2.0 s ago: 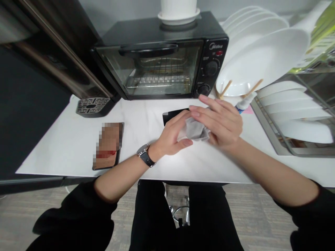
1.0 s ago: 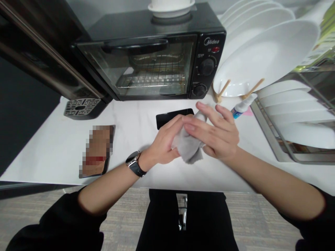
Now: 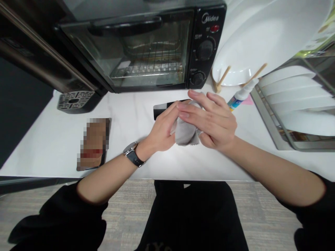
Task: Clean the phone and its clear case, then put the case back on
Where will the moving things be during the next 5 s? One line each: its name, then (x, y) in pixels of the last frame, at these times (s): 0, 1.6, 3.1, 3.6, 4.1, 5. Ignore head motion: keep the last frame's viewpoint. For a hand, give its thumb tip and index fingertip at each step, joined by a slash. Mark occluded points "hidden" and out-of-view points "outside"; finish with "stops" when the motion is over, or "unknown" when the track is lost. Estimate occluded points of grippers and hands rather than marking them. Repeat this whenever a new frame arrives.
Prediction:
light grey cleaning cloth: (187, 128) (189, 125) (195, 104) (189, 120) (185, 125) (185, 130)
right hand: (202, 130)/(181, 112) (203, 128)/(184, 110) (205, 110)/(195, 89) (201, 119)/(185, 103) (200, 122)/(179, 112) (197, 124)/(177, 113)

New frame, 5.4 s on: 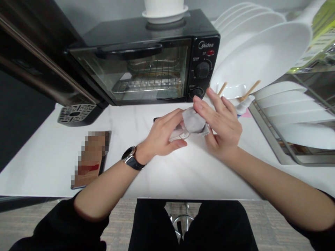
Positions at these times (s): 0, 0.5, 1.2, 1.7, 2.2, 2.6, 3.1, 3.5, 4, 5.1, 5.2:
clear phone case: (183, 130) (183, 125) (184, 117) (192, 122) (191, 117) (191, 119) (193, 118) (191, 120) (191, 115) (189, 120) (189, 120)
light grey cleaning cloth: (195, 121) (200, 117) (215, 98) (210, 102) (177, 132) (197, 105) (178, 131) (198, 103) (181, 126) (190, 113) (194, 106)
right hand: (205, 125)/(196, 106) (210, 126)/(201, 104) (219, 101)/(207, 101) (216, 104)/(210, 90) (184, 134)/(167, 129) (202, 110)/(195, 93) (183, 136)/(172, 125) (202, 108)/(196, 94) (189, 130)/(177, 114) (196, 118)/(187, 101) (201, 112)/(193, 95)

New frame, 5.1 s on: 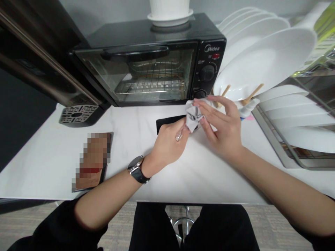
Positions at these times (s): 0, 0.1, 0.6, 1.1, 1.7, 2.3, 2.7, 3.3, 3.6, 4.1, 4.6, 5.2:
light grey cleaning cloth: (195, 115) (199, 108) (181, 135) (201, 108) (183, 134) (194, 118) (182, 134) (192, 119) (180, 135) (199, 110) (182, 137) (197, 116)
left hand: (187, 128)/(189, 135) (189, 127)/(195, 128) (189, 138)/(189, 143) (190, 127)/(197, 126) (189, 136)/(186, 142) (187, 129)/(188, 136) (188, 134)/(187, 139) (187, 129)/(187, 137) (189, 140)/(188, 135) (188, 126)/(196, 126) (192, 138)/(186, 142) (185, 128)/(191, 132)
right hand: (201, 120)/(193, 104) (205, 114)/(198, 98) (188, 143)/(175, 127) (206, 111)/(200, 97) (192, 137)/(178, 122) (200, 122)/(189, 106) (191, 135)/(178, 121) (198, 122)/(188, 109) (188, 143)/(175, 128) (205, 113)/(198, 96) (188, 140)/(178, 124) (200, 117)/(192, 103)

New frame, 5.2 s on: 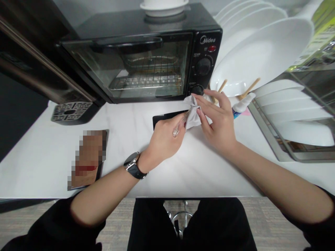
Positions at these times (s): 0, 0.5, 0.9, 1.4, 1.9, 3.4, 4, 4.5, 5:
clear phone case: (189, 117) (189, 120) (189, 123) (196, 118) (188, 140) (183, 127) (184, 129) (181, 129) (182, 126)
light grey cleaning cloth: (193, 112) (188, 116) (216, 110) (228, 103) (219, 120) (189, 125) (182, 141) (183, 136) (187, 128)
right hand: (196, 113)/(187, 99) (192, 122)/(181, 105) (224, 110)/(229, 78) (234, 103)/(223, 90) (219, 116)/(211, 104) (199, 120)/(190, 108) (190, 139)/(177, 136) (193, 135)/(181, 124) (196, 126)/(186, 114)

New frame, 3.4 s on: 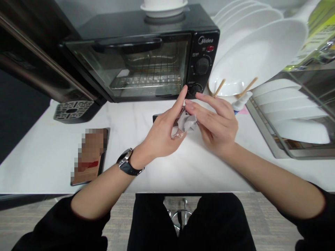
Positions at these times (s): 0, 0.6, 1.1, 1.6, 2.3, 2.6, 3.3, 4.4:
light grey cleaning cloth: (187, 122) (181, 138) (182, 132) (185, 125) (181, 133) (187, 120) (179, 136) (187, 121)
left hand: (192, 127)/(195, 87) (189, 134)/(192, 92) (186, 130)/(186, 87) (186, 130)/(189, 87) (188, 133)/(193, 87) (186, 126)/(188, 82) (192, 132)/(187, 88) unknown
right hand: (197, 118)/(188, 105) (189, 136)/(175, 132) (191, 132)/(179, 120) (194, 123)/(184, 111) (192, 134)/(180, 124) (197, 120)/(187, 105) (191, 136)/(178, 126) (197, 121)/(185, 107)

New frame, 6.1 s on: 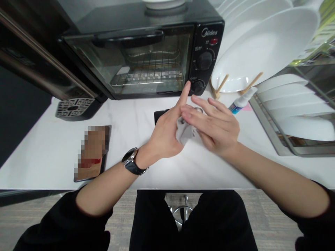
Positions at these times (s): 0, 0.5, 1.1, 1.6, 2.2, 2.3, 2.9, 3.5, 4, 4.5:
clear phone case: (185, 122) (185, 125) (183, 120) (184, 129) (172, 153) (176, 153) (180, 150) stops
light grey cleaning cloth: (185, 130) (183, 137) (187, 121) (206, 117) (205, 105) (204, 105) (207, 104) (208, 105) (187, 104) (171, 121)
pink smartphone with black screen: (173, 117) (173, 117) (173, 117) (173, 117) (173, 117) (173, 117) (177, 114) (181, 117) (187, 132) (175, 115)
left hand: (196, 130)/(196, 84) (197, 132)/(194, 84) (191, 127)/(189, 81) (189, 132)/(191, 126) (197, 155)/(188, 146) (201, 151)/(194, 142) (183, 126)/(183, 104) (174, 101)/(192, 102) (184, 113)/(200, 117) (165, 101)/(181, 97)
right hand: (199, 125)/(184, 117) (194, 134)/(178, 127) (198, 118)/(185, 106) (218, 119)/(201, 108) (217, 97)/(199, 91) (216, 98)/(198, 92) (218, 98)/(204, 91) (216, 100)/(205, 91) (190, 111)/(181, 102) (177, 144)/(164, 127)

